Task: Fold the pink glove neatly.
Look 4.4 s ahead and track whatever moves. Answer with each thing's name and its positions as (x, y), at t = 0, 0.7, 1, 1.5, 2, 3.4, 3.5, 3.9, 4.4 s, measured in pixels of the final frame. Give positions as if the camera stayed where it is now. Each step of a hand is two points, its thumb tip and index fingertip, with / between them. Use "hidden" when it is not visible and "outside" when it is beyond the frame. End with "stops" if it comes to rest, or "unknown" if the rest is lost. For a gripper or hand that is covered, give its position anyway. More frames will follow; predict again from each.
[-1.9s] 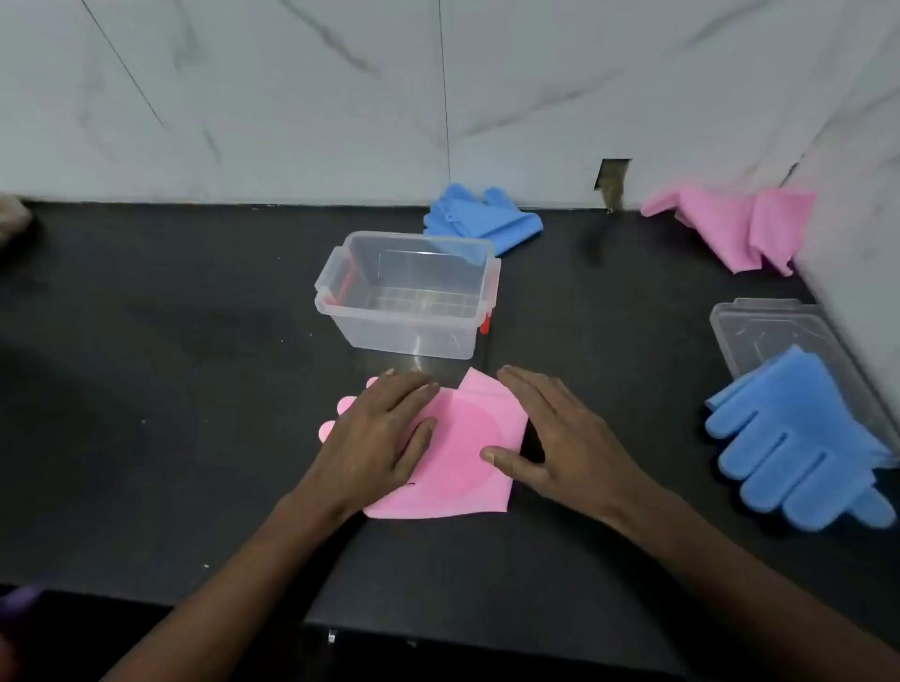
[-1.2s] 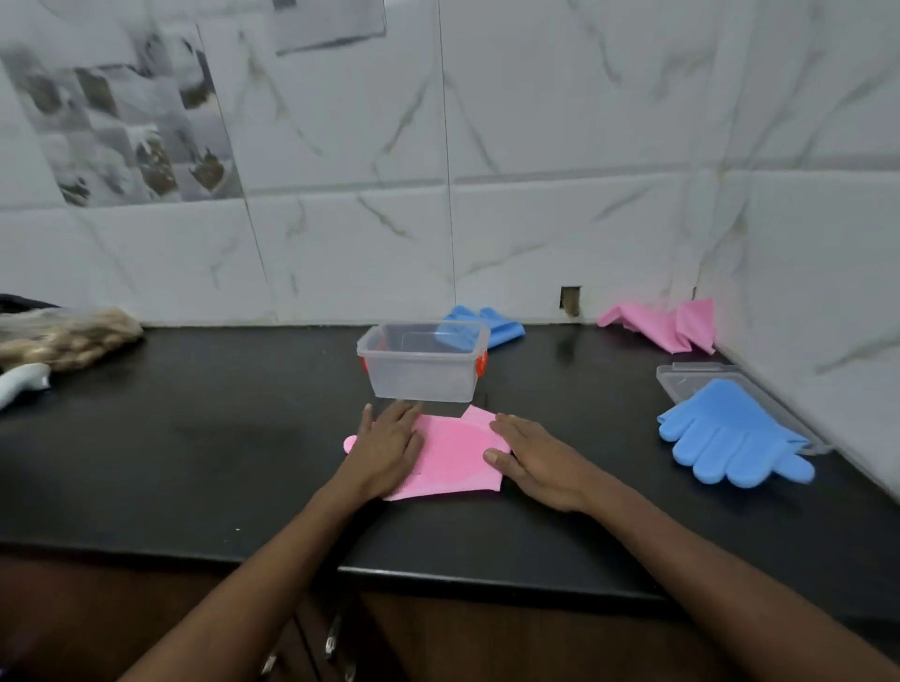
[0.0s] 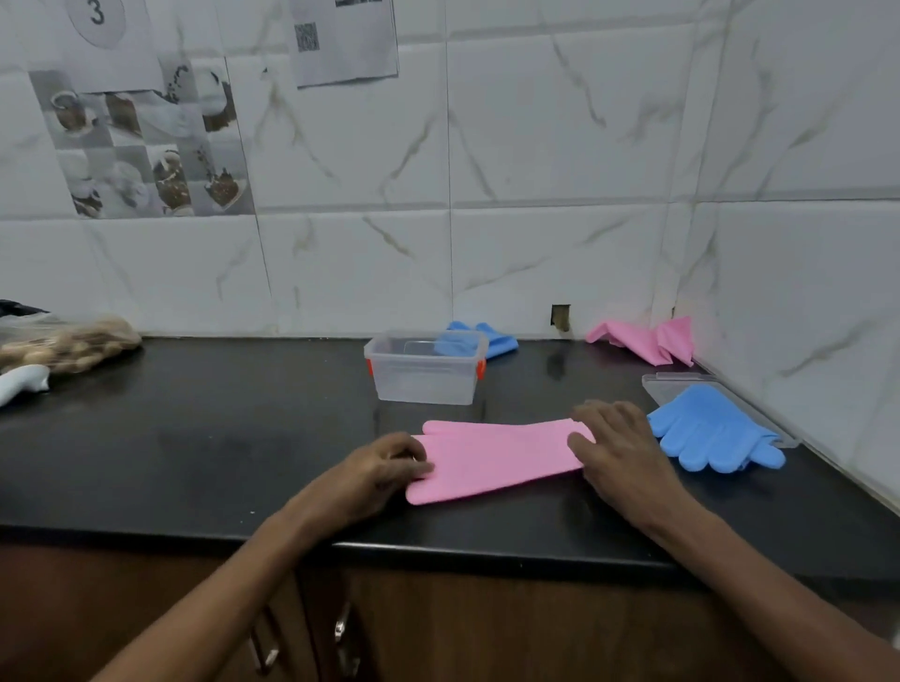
pink silicone glove: (492, 457) (487, 463) (507, 391) (491, 460) (479, 457) (471, 460) stops
pink silicone glove: (647, 340) (647, 340) (647, 340) (647, 340) (647, 340) (646, 318) (636, 306) (611, 323) (560, 327)
left hand: (410, 475)/(432, 463) (371, 470)/(386, 460) (366, 351)/(375, 348) (386, 410)/(397, 410) (426, 458)/(433, 425) (467, 435)/(474, 435) (464, 433)/(471, 436) (459, 405)/(465, 411) (491, 327)/(586, 345)
right hand: (606, 476)/(592, 455) (610, 472)/(595, 464) (622, 334)/(614, 333) (579, 421)/(583, 420) (562, 432)/(569, 417) (668, 293)/(673, 283) (663, 276)/(672, 257) (642, 258)/(627, 244) (616, 285)/(597, 276)

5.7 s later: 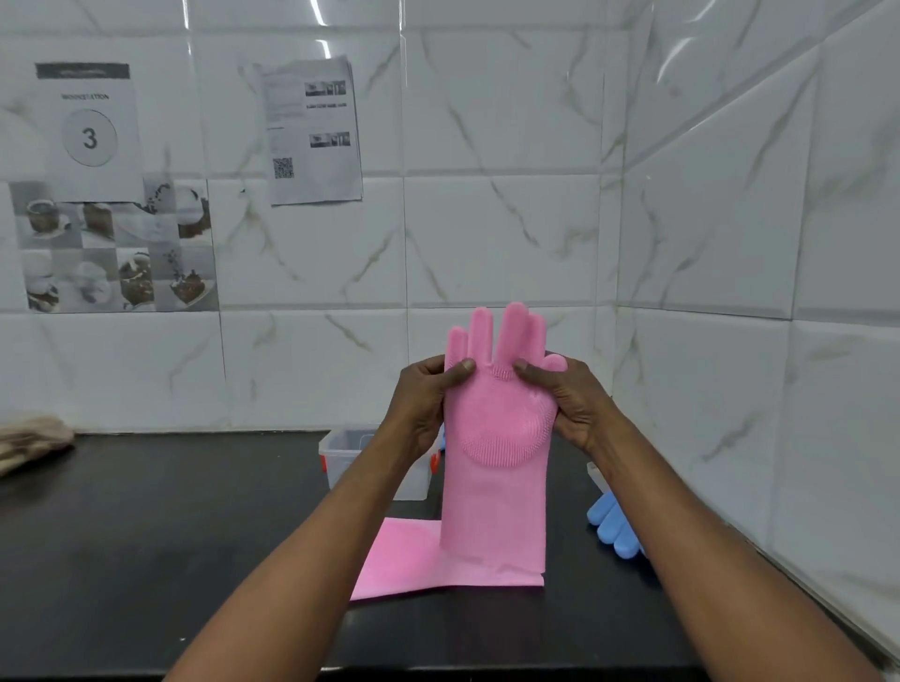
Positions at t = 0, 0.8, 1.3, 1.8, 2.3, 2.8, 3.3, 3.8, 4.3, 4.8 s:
pink silicone glove: (415, 555) (415, 555) (415, 555) (415, 555) (415, 555) (415, 555) (401, 558) (417, 560) (442, 553) (416, 585)
pink silicone glove: (496, 447) (476, 410) (434, 469) (415, 544) (417, 549) (421, 551) (400, 546) (418, 547) (441, 541) (430, 540)
left hand: (475, 366)/(474, 361) (422, 380)/(427, 358) (355, 434)/(359, 435) (334, 507)/(330, 507) (317, 525)/(318, 520) (385, 518)/(378, 499) (475, 544)/(465, 551) (516, 554)/(521, 547) (502, 587)/(507, 547) (443, 494)/(450, 517)
right hand: (511, 368)/(508, 361) (545, 424)/(540, 446) (507, 455)/(514, 446) (491, 515)/(494, 521) (503, 520)/(514, 536) (511, 530)/(525, 535) (551, 507)/(553, 558) (515, 546)/(527, 546) (555, 538)/(565, 552) (468, 540)/(459, 521)

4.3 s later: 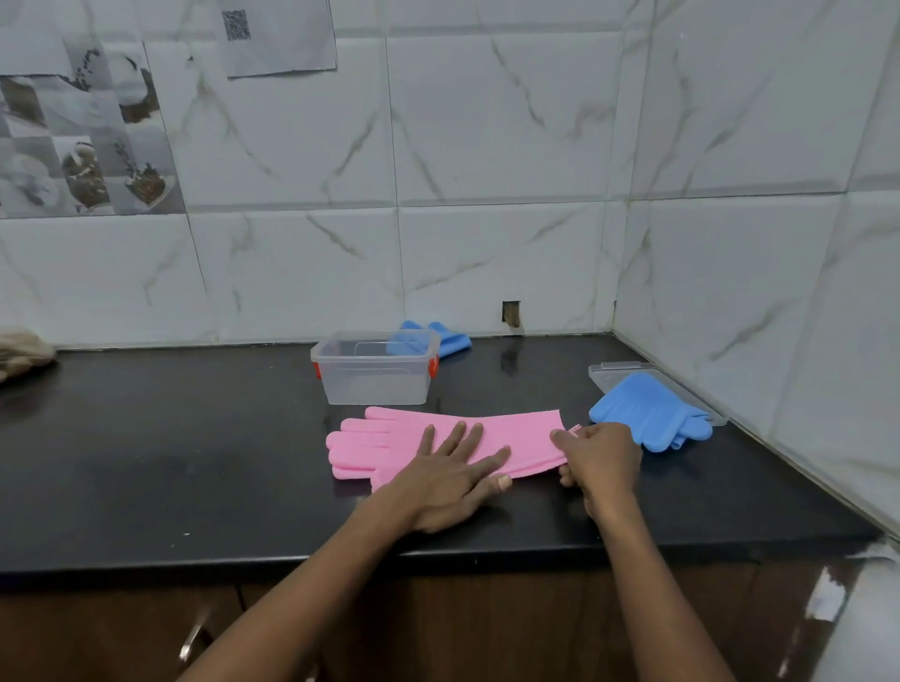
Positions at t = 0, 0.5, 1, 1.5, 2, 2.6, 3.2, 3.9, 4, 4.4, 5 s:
pink silicone glove: (443, 453) (410, 480) (447, 477) (387, 462) (410, 474) (409, 478) (333, 444) (347, 454) (347, 453) (344, 456) (363, 442)
pink silicone glove: (443, 439) (435, 438) (458, 446) (421, 441) (423, 444) (421, 441) (346, 424) (350, 427) (350, 428) (349, 429) (359, 417)
left hand: (506, 481)/(510, 444) (444, 395)/(451, 418) (442, 411)/(444, 402) (450, 426)/(450, 435) (439, 417)/(434, 418) (398, 406)/(399, 420) (332, 393)/(343, 389) (321, 394)/(325, 381) (320, 392)/(326, 377) (345, 423)/(360, 399) (355, 454)/(384, 412)
right hand: (559, 435)/(567, 448) (471, 438)/(461, 421) (499, 439)/(507, 433) (488, 438)/(503, 441) (427, 470)/(443, 411) (418, 462)/(404, 429) (351, 463)/(338, 406) (363, 403)/(383, 406) (363, 411)/(378, 410) (371, 402)/(387, 413) (679, 441)/(622, 403)

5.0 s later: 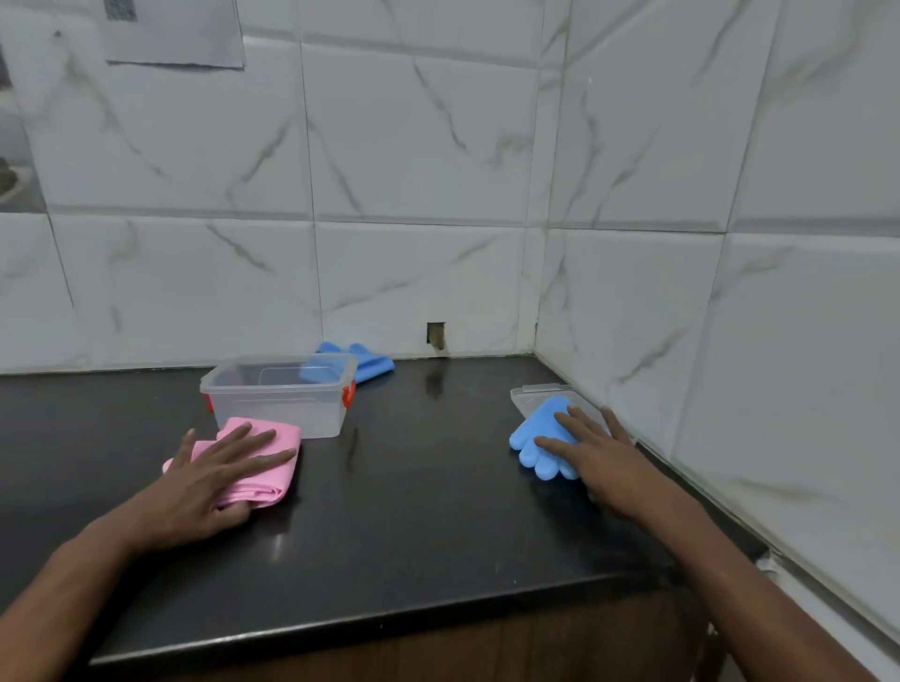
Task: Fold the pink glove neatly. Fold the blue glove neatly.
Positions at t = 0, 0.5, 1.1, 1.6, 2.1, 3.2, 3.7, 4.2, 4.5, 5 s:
pink silicone glove: (256, 489) (220, 483) stops
pink silicone glove: (253, 458) (230, 458) stops
blue silicone glove: (551, 436) (579, 406) (493, 362) (463, 345) (430, 348) (445, 494) (442, 498) (428, 497) stops
left hand: (246, 504)/(286, 450) (316, 495)/(334, 465) (479, 337)/(474, 331) (492, 318)/(456, 279) (376, 313)/(408, 304) (319, 437)/(328, 441) (390, 499)/(384, 464) (384, 471)/(379, 456) (302, 465)/(302, 440) (306, 439)/(312, 414)
right hand: (593, 466)/(540, 429) (590, 356)/(587, 370) (520, 247)/(513, 257) (419, 226)/(428, 255) (459, 433)/(453, 434) (518, 472)/(519, 464) (533, 458)/(544, 472) (540, 455)/(552, 466) stops

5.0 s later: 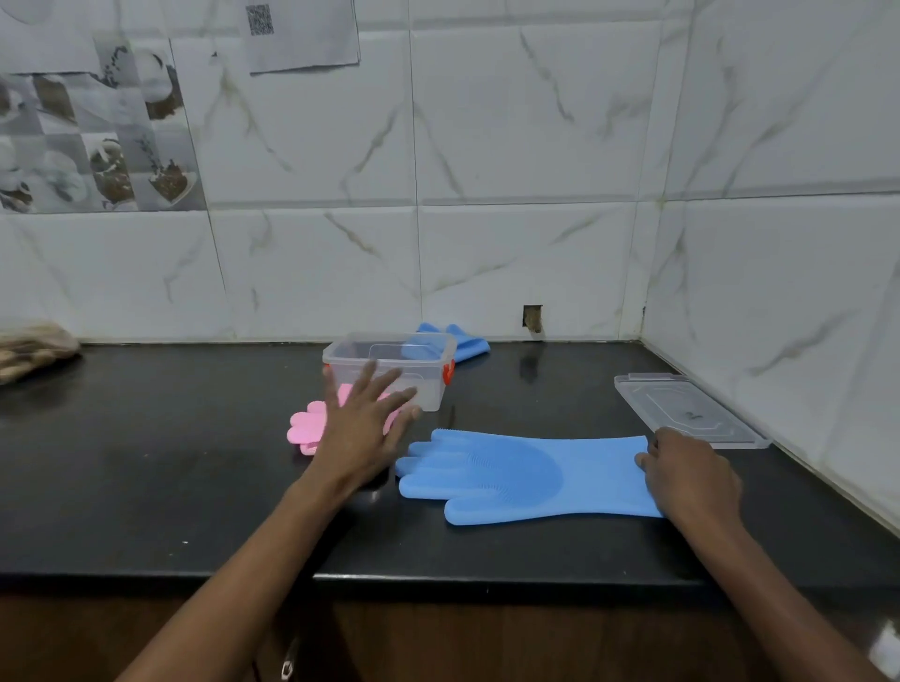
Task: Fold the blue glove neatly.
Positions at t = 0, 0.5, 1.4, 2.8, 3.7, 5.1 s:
blue silicone glove: (447, 343) (447, 343) (431, 341) (514, 378) (523, 388) (560, 318)
left hand: (414, 410)/(418, 388) (515, 463)/(513, 442) (515, 475)/(524, 441) (502, 352)/(525, 362) (477, 314)/(492, 314) (486, 262)/(524, 251)
right hand: (647, 447)/(659, 457) (631, 430)/(639, 426) (450, 362)/(441, 343) (537, 413)/(521, 398) (595, 455)/(576, 446) (604, 355)/(626, 359)

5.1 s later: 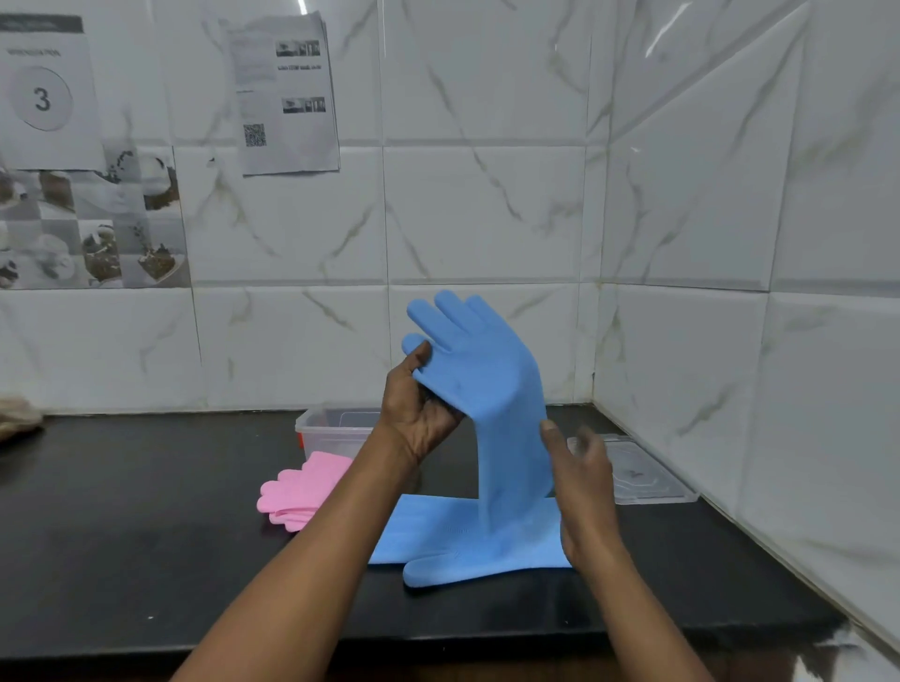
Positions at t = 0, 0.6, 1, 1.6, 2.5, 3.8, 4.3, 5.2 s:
blue silicone glove: (471, 539) (471, 539) (471, 539) (471, 539) (471, 539) (454, 565) (466, 564) (435, 562)
blue silicone glove: (499, 394) (481, 463) (493, 525) (487, 527) (503, 521) (464, 525) (459, 523) (452, 529)
left hand: (440, 345)/(473, 336) (380, 414)/(410, 427) (391, 492)/(392, 493) (383, 507)/(380, 505) (528, 552)/(526, 503) (511, 485)/(487, 497) (477, 491)/(482, 468) (450, 521)/(465, 514)
right hand: (540, 423)/(564, 425) (560, 445)/(559, 442) (567, 511)/(571, 507) (578, 502)/(592, 514) (597, 512)/(602, 514) (500, 537)/(491, 528) (494, 558)/(483, 541) (472, 535)/(502, 505)

